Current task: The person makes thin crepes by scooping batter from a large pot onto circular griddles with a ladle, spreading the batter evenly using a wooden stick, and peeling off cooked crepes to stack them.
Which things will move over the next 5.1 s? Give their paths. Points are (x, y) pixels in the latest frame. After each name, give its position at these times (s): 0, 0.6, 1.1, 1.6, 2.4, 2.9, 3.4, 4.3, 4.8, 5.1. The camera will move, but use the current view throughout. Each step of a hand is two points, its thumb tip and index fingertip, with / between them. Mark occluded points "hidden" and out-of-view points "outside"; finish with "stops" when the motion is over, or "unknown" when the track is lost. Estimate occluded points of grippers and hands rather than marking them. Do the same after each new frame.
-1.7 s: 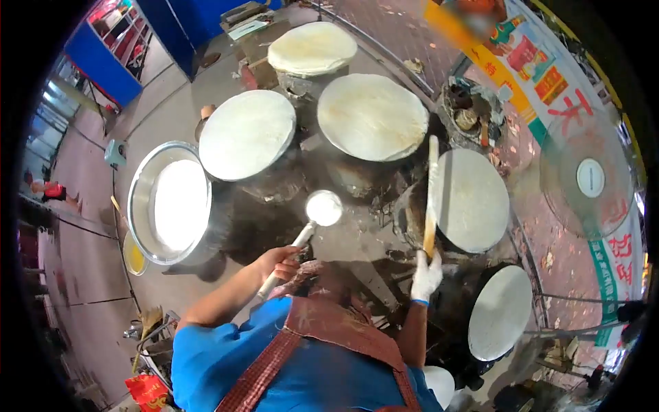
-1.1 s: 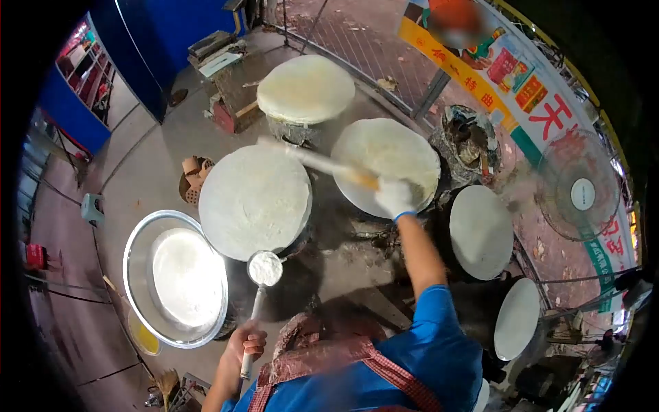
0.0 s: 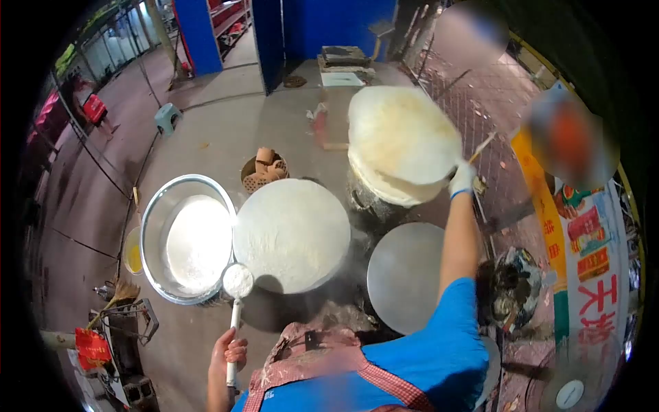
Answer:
metal ladle with white handle: (236, 312) (207, 313) (180, 285) (183, 293) (94, 257) (175, 312) (414, 312) (382, 264) (345, 273) (342, 273)
long wooden spreading stick: (478, 151) (434, 153) (186, 274) (196, 284) (145, 260) (233, 334) (448, 370) (452, 294) (440, 301) (449, 301)
thin round crepe: (404, 134) (399, 159) stops
left hand: (231, 330)/(239, 327) (204, 329)/(216, 321) (180, 290)/(182, 290) (185, 278)/(184, 287) (96, 268)/(99, 270) (174, 315)/(173, 323) (406, 325)/(406, 317) (350, 290)/(364, 268) (313, 293)/(329, 274) (313, 299)/(327, 279)
right hand: (456, 158)/(458, 162) (425, 187)/(437, 190) (199, 272)/(206, 269) (205, 298)/(217, 298) (164, 290)/(170, 291) (257, 373)/(266, 376) outside/(438, 408) (434, 328)/(440, 326) (417, 332)/(417, 330) (437, 330)/(436, 328)

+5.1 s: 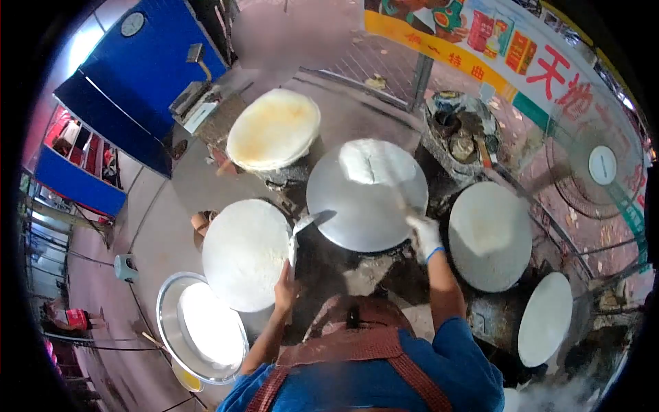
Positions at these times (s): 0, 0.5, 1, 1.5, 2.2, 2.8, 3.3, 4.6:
metal ladle with white handle: (293, 247) (298, 281) (299, 295) (297, 306) (295, 322) (270, 332) (260, 354) (307, 328)
long wooden spreading stick: (394, 188) (367, 190) (390, 159) (351, 181) (374, 196) (396, 252) (345, 256) (421, 230)
left hand: (293, 285)/(287, 261) (310, 316)/(299, 297) (315, 330)/(305, 313) (314, 338)/(299, 322) (316, 350)/(296, 337) (277, 363)/(269, 343) (263, 381)/(262, 363) (308, 357)/(305, 343)
right hand: (409, 220)/(408, 219) (406, 219)/(404, 220) (415, 177)/(413, 182) (402, 189)/(407, 193) (419, 194)/(419, 196) (419, 302)/(418, 302) (353, 298)/(359, 292) (427, 265)/(430, 257)

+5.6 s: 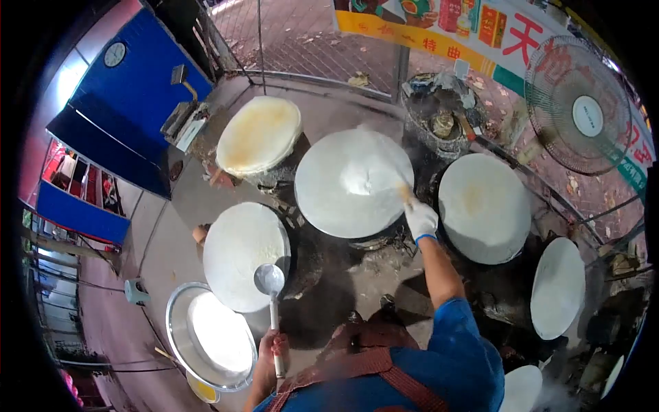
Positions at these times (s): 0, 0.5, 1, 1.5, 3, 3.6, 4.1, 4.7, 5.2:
metal ladle with white handle: (274, 311) (298, 229) (307, 267) (348, 315) (416, 227) (327, 341) (285, 391) (293, 363) (364, 342)
long wooden spreading stick: (389, 170) (413, 199) (363, 242) (463, 237) (471, 242) (456, 234) (323, 288) (469, 266) (455, 263)
left hand: (274, 326)/(274, 336) (309, 237)/(304, 245) (303, 279)/(311, 278) (338, 328)/(344, 331) (408, 231)/(422, 234) (327, 348)/(334, 354) (289, 397)/(294, 409) (287, 372)/(288, 380) (351, 361)/(362, 353)
right hand: (407, 203)/(409, 202) (424, 234)/(429, 229) (395, 279)/(401, 274) (470, 285)/(478, 278) (475, 283)/(478, 277) (461, 286)/(467, 272) (371, 315)/(374, 298) (460, 314)/(465, 302) (467, 316)/(468, 305)

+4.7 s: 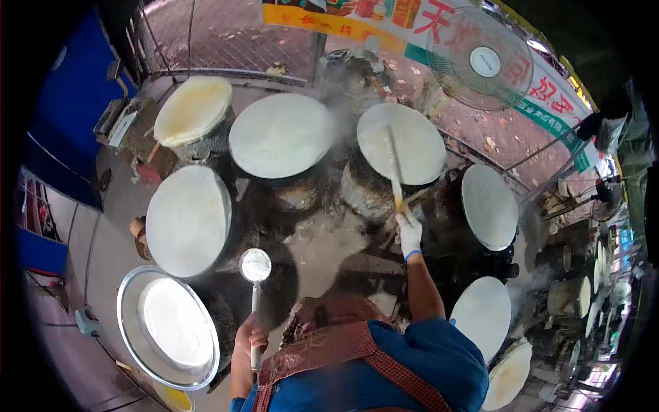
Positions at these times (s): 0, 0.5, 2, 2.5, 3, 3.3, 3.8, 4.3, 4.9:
metal ladle with white handle: (255, 299) (320, 250) (402, 252) (404, 221) (408, 231) (435, 268) (448, 294) (389, 314) (190, 380)
long wooden spreading stick: (395, 173) (383, 174) (476, 227) (457, 175) (587, 250) (565, 380) outside (540, 335) (182, 335)
thin round crepe: (489, 207) (489, 207) (489, 207) (490, 205) (547, 235) (555, 332) (507, 376) stops
left hand: (251, 313)/(255, 319) (312, 270)/(321, 263) (398, 254)/(399, 260) (400, 224)/(397, 226) (401, 232)/(398, 235) (426, 263)/(428, 272) (443, 292)/(445, 300) (382, 325)/(389, 329) (199, 388)/(195, 379)
right hand: (400, 216)/(401, 207) (407, 218)/(405, 212) (472, 267)/(476, 267) (470, 208)/(475, 206) (566, 257)/(566, 256) (555, 367)/(552, 367) (491, 404)/(488, 403) (499, 322)/(498, 321) (196, 332)/(197, 321)

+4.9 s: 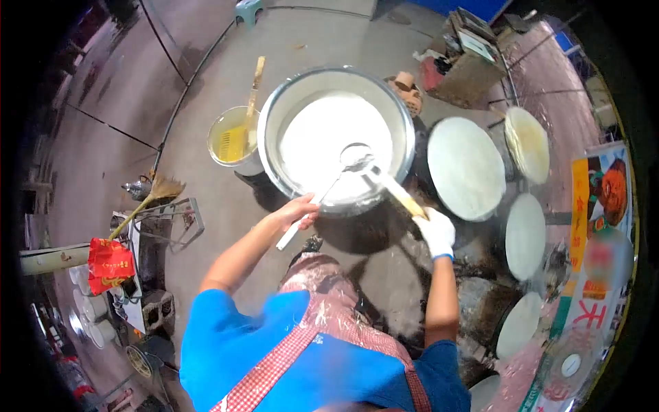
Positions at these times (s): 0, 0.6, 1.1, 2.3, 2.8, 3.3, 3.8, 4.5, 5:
metal ladle with white handle: (324, 194) (315, 193) (326, 65) (494, 369) (482, 403) (510, 407) (507, 372) (503, 365) (499, 364)
long wooden spreading stick: (396, 191) (354, 194) (441, 113) (447, 393) outside outside (479, 410) outside outside
left hand: (319, 208)/(325, 198) (324, 181)/(326, 189) (334, 73)/(332, 73) (496, 363)/(491, 371) (478, 402)/(483, 402) (506, 404)/(512, 408) (506, 362)/(509, 365) (498, 361)/(504, 358) (493, 363)/(500, 358)
right hand: (418, 218)/(424, 215) (373, 219)/(382, 223) (470, 184)/(481, 173) outside outside outside (475, 410)/(472, 409) outside outside

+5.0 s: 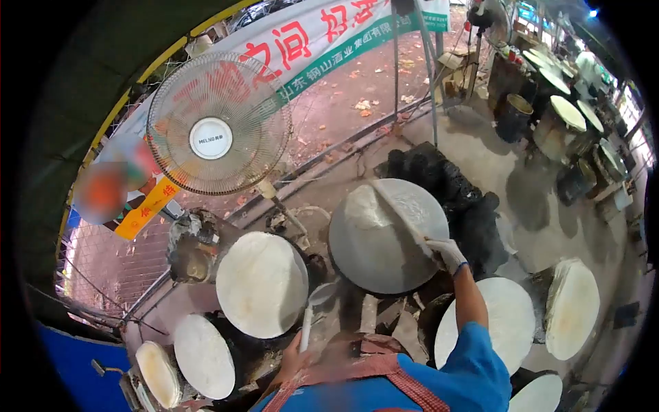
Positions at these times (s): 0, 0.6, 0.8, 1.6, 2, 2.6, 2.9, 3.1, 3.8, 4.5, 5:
metal ladle with white handle: (308, 319) (304, 328) (301, 330) (289, 342) (278, 352) (258, 366) (250, 367) (264, 365) (282, 346) (273, 345) (312, 282)
long wooden spreading stick: (404, 219) (380, 240) (375, 218) (372, 213) (426, 301) (370, 315) (397, 311) (360, 313) (439, 225) (441, 249) (404, 264)
left hand: (311, 353)/(301, 331) (313, 356)/(303, 336) (310, 362)/(299, 345) (302, 375)/(288, 356) (279, 382)/(272, 362) (259, 395)/(256, 374) (246, 383)/(250, 391) (259, 384)/(265, 383) (274, 372)/(278, 358) (268, 361)/(270, 365) (314, 293)/(306, 299)
right hand: (430, 245)/(430, 250) (428, 257)/(425, 254) (416, 237)/(416, 239) (417, 231)/(417, 235) (469, 335)/(466, 331) (364, 348)/(370, 341) (392, 337)/(397, 331) (372, 335)/(378, 330) (440, 264)/(440, 259) (434, 293)/(434, 287) (424, 312)/(430, 305)

